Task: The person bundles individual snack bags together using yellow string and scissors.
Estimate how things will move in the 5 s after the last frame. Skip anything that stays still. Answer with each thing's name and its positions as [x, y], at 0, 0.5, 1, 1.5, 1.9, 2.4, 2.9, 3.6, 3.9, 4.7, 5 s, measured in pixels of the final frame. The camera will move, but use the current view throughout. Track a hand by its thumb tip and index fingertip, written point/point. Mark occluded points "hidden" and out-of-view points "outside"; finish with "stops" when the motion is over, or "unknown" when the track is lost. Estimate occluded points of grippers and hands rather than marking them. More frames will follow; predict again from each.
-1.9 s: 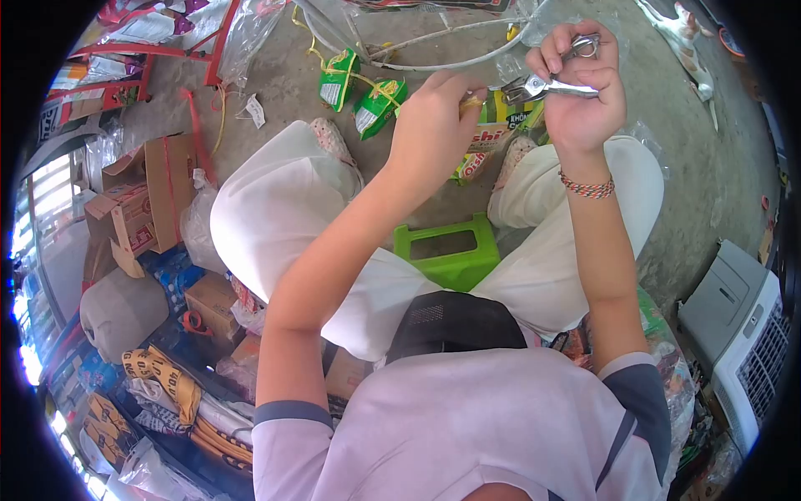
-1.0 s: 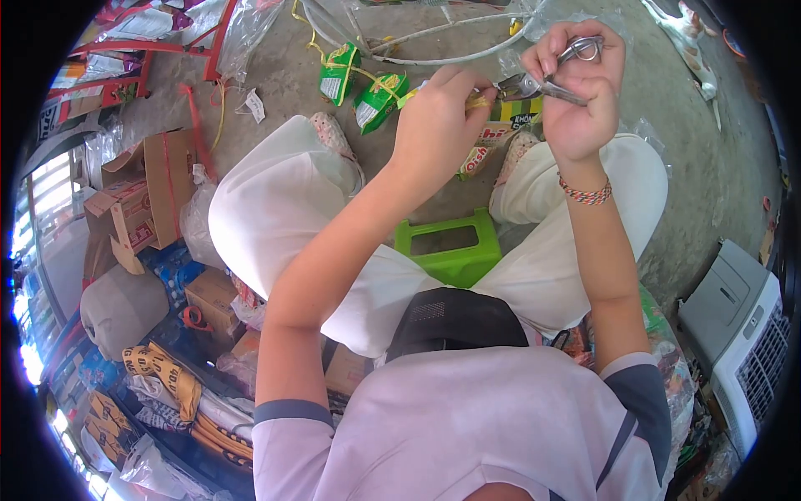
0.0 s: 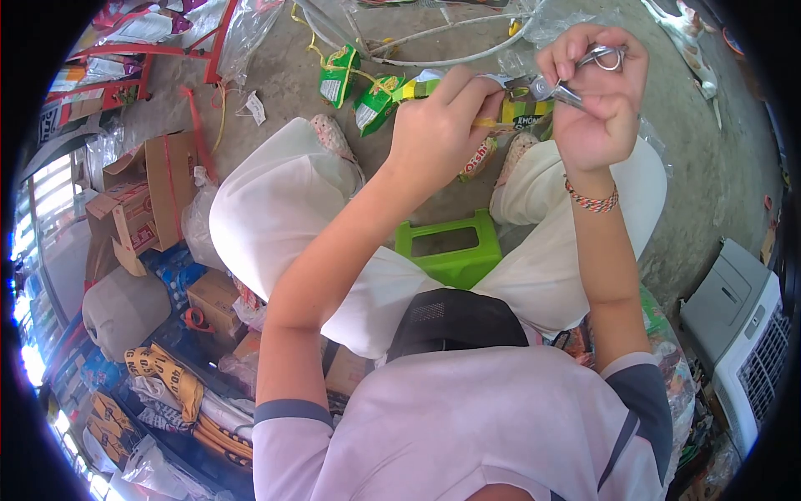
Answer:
metal hole punch pliers: [554, 85] [546, 82] [541, 79] [542, 81] [544, 86] [540, 90] [515, 96] [483, 77] [481, 72] [495, 54] [524, 82]
green-yellow striped Oishi snack bag: [503, 106] [506, 113] [505, 123] [504, 122] [503, 125] [508, 132] [481, 155] [479, 164] [483, 167] [485, 158] [489, 127]
yellow string: [486, 123] [487, 124] [479, 109] [486, 117] [487, 117] [496, 130] [441, 88] [396, 108] [398, 110] [400, 108] [385, 93]
left hand: [495, 100]/[492, 93] [496, 103]/[493, 98] [492, 98]/[483, 92] [497, 106]/[485, 100] [497, 107]/[486, 101] [503, 120]/[492, 112] [468, 78]/[469, 77] [546, 117]/[453, 54] [541, 113]/[467, 69] [547, 101]/[480, 53] [496, 148]/[471, 102]
right hand: [599, 105]/[602, 38] [597, 52]/[591, 28] [577, 41]/[573, 30] [581, 31]/[565, 39] [603, 33]/[581, 54] [581, 39]/[569, 51] [531, 21]/[505, 32] [497, 39]/[475, 62] [498, 37]/[472, 59] [515, 26]/[486, 48] [559, 22]/[529, 23]

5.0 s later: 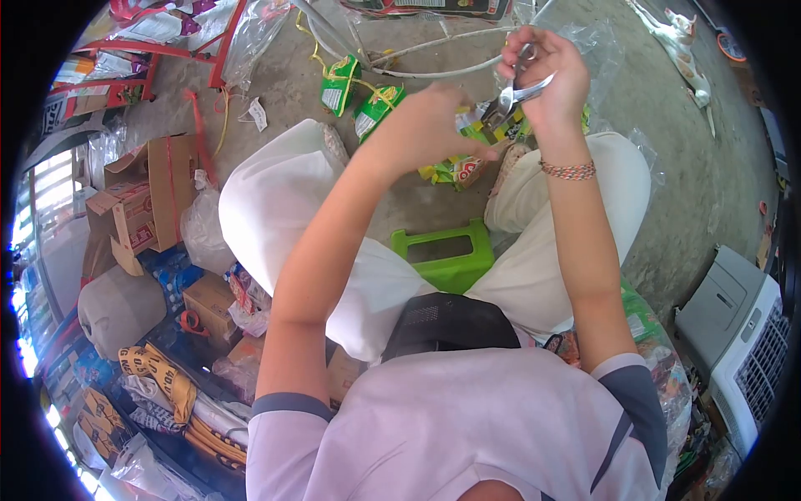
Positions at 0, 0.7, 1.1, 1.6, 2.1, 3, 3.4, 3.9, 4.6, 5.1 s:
metal hole punch pliers: [514, 90] [534, 90] [534, 96] [543, 97] [545, 98] [575, 88] [563, 96] [546, 108] stops
green-yellow striped Oishi snack bag: [482, 133] [488, 160] [489, 165] [493, 167] [494, 166] [492, 144] [483, 112] [491, 112] [490, 117] [488, 121]
yellow string: [386, 100] [475, 120] [479, 122] [487, 125] [487, 124] [427, 189] [448, 101] [455, 75] [452, 84] [462, 93]
left hand: [488, 152]/[465, 109] [481, 126]/[479, 118] [482, 127]/[480, 121] [491, 129]/[488, 124] [491, 127]/[486, 121] [464, 115]/[453, 114] [469, 106]/[459, 101] [458, 88]/[467, 79] [473, 96]/[473, 87] [483, 98]/[486, 79]
right hand: [547, 34]/[520, 35] [568, 43]/[553, 42] [566, 40]/[551, 40] [571, 41]/[557, 41] [577, 50]/[567, 46] [610, 55]/[607, 55] [498, 71]/[493, 49] [515, 57]/[508, 43] stops

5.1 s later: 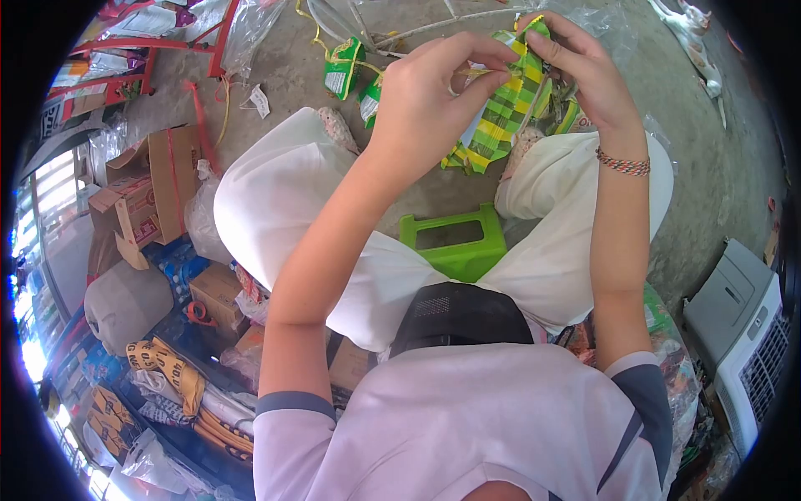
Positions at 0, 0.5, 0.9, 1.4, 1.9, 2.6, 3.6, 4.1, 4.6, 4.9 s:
metal hole punch pliers: [562, 95] [558, 98] [561, 99] [556, 93] [553, 91] [546, 97] [545, 102] [548, 111] hidden hidden
green-yellow striped Oishi snack bag: [503, 103] [505, 108] [505, 103] [505, 107] [503, 109] [497, 111] [495, 111] [504, 101] [476, 72] [509, 147]
yellow string: [476, 73] [473, 67] [463, 70] [468, 65] [467, 72] [457, 71] [475, 56] [464, 78] [407, 96] [474, 124]
left hand: [499, 78]/[502, 58] [500, 73]/[494, 49] [493, 82]/[492, 68] [490, 73]/[492, 64] [498, 81]/[492, 64] [498, 76]/[476, 50] [489, 71]/[478, 39] [501, 80]/[495, 56] [533, 149]/[547, 136] [543, 236]/[564, 240]
right hand: [536, 39]/[521, 27] [529, 40]/[513, 29] [530, 35]/[515, 21] [540, 33]/[516, 28] [541, 33]/[516, 27] [522, 40]/[502, 32] [515, 42]/[501, 28] [511, 40]/[505, 32] [493, 48]/[508, 56] [472, 110]/[472, 93]

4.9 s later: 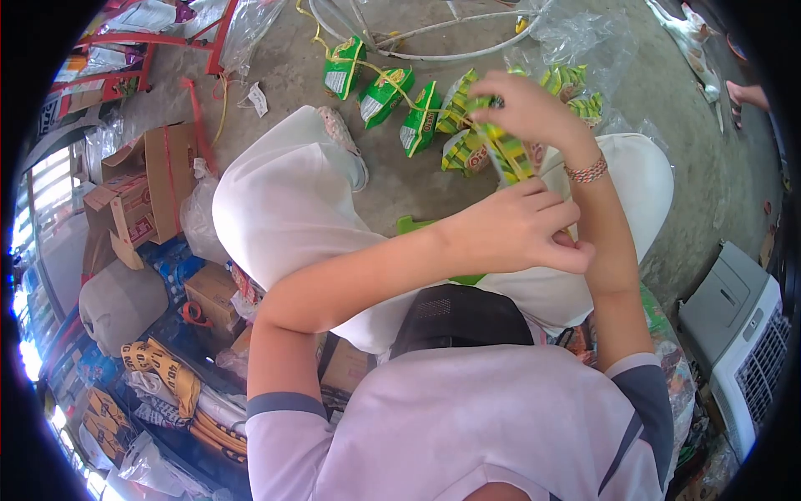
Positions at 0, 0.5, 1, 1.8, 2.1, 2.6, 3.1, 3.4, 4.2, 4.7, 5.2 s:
metal hole punch pliers: hidden hidden hidden [558, 83] [545, 92] [575, 103] [602, 115] hidden hidden [631, 104] [640, 89]
green-yellow striped Oishi snack bag: [513, 150] [506, 110] [550, 141] [540, 116] [538, 125] [545, 135] [541, 133] [523, 138] [526, 89] stops
green-yellow striped Oishi snack bag: [563, 80] [563, 80] [563, 80] [563, 80] [563, 80] [563, 80] [563, 80] [563, 80] [563, 80] [563, 80] [565, 62]
yellow string: [482, 128] [464, 116] [509, 125] [495, 98] [454, 85] [461, 104] [492, 98] [515, 113] [555, 144] [541, 125] [525, 105]
left hand: [548, 240]/[569, 244] [548, 176]/[557, 159] [516, 89]/[504, 105] [509, 116]/[511, 122] [466, 107]/[442, 103] [467, 109]/[449, 114] [490, 105]/[470, 121] [508, 121]/[489, 127] [558, 157]/[544, 183] [548, 135]/[536, 164] [533, 122]/[522, 133]
right hand: [477, 113]/[477, 96] [505, 107]/[503, 92] [512, 89]/[521, 82] [537, 103]/[512, 53] [529, 118]/[528, 93] [515, 132]/[528, 115] [512, 120]/[522, 100] [512, 122]/[511, 105] [597, 25]/[592, 20] [586, 78]/[583, 73] [582, 57]/[581, 55]

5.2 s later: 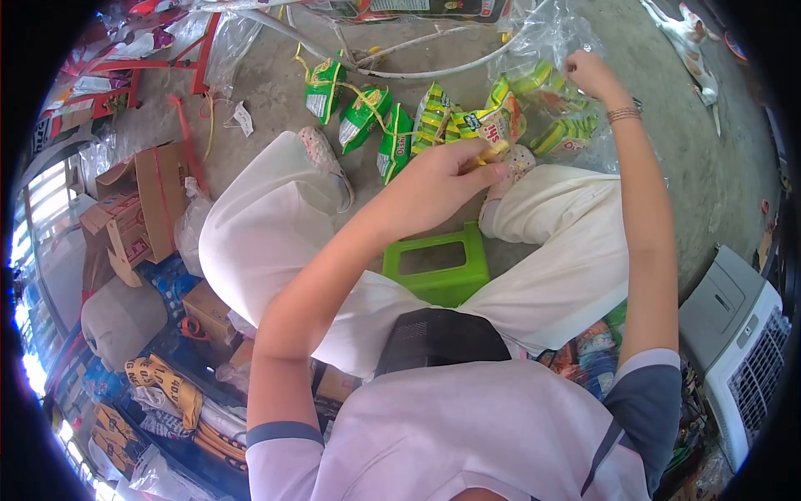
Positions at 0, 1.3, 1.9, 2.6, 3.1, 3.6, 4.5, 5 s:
metal hole punch pliers: [632, 105] [592, 211] [631, 200] [683, 186] [599, 138] [550, 122] [546, 133] [548, 138]
green-yellow striped Oishi snack bag: [548, 85] [552, 445] [721, 141] [373, 165] [438, 199] [413, 217] [438, 253] [444, 277]
yellow string: [496, 150] [517, 179] [428, 145] [350, 99] [419, 132] [454, 162] [459, 184] [472, 196]
clear plastic bag: [553, 69] [653, 161] [525, 119] [489, 75] stops
left hand: [503, 172]/[493, 178] [559, 184]/[548, 115] [523, 191]/[534, 156] [411, 110]/[388, 89] [463, 135]/[447, 117] [481, 141]/[474, 127] [484, 160]/[480, 143] [488, 164]/[483, 152]
right hand: [571, 72]/[569, 69] [570, 133]/[565, 129] [773, 179]/[752, 123] [755, 152]/[714, 88] [654, 100]/[602, 29] [615, 160]/[610, 17] [610, 138]/[580, 24] [611, 121]/[597, 38]

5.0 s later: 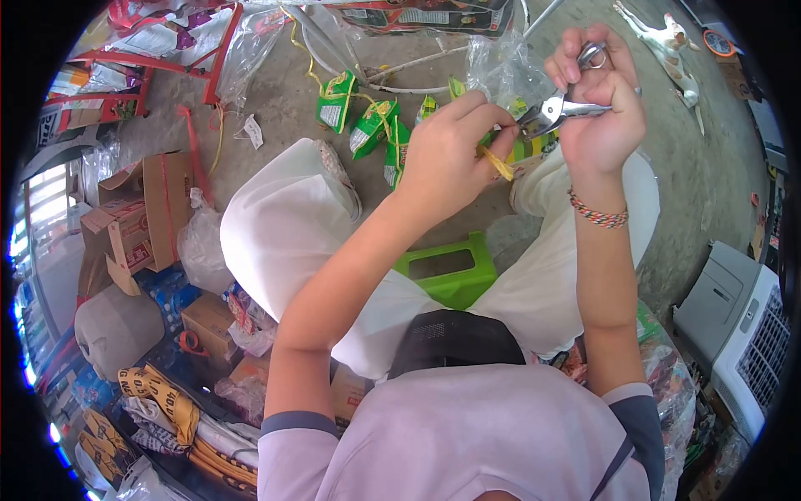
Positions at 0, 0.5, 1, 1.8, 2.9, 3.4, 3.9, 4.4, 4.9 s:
metal hole punch pliers: [557, 108] [559, 99] [564, 105] [549, 104] [545, 110] [525, 120] [486, 62] [488, 58] hidden
green-yellow striped Oishi snack bag: [523, 144] [522, 145] [531, 144] [523, 162] [521, 178] [496, 171] [475, 175] [477, 181] [487, 180]
yellow string: [498, 164] [500, 157] [508, 161] [508, 157] [501, 152] [466, 101] [491, 69] [493, 65] [498, 63]
left hand: [510, 137]/[506, 127] [509, 126]/[499, 122] [516, 132]/[505, 127] [515, 137]/[502, 135] [514, 136]/[500, 136] [504, 95]/[482, 85] [533, 85]/[486, 53] [542, 97]/[478, 59] [565, 93]/[503, 57]
right hand: [601, 91]/[584, 33] [608, 46]/[585, 32] [629, 38]/[605, 51] [608, 42]/[570, 46] [588, 49]/[578, 61] [548, 45]/[538, 63] [464, 62]/[473, 51] [466, 58]/[475, 52] [472, 51]/[476, 49]

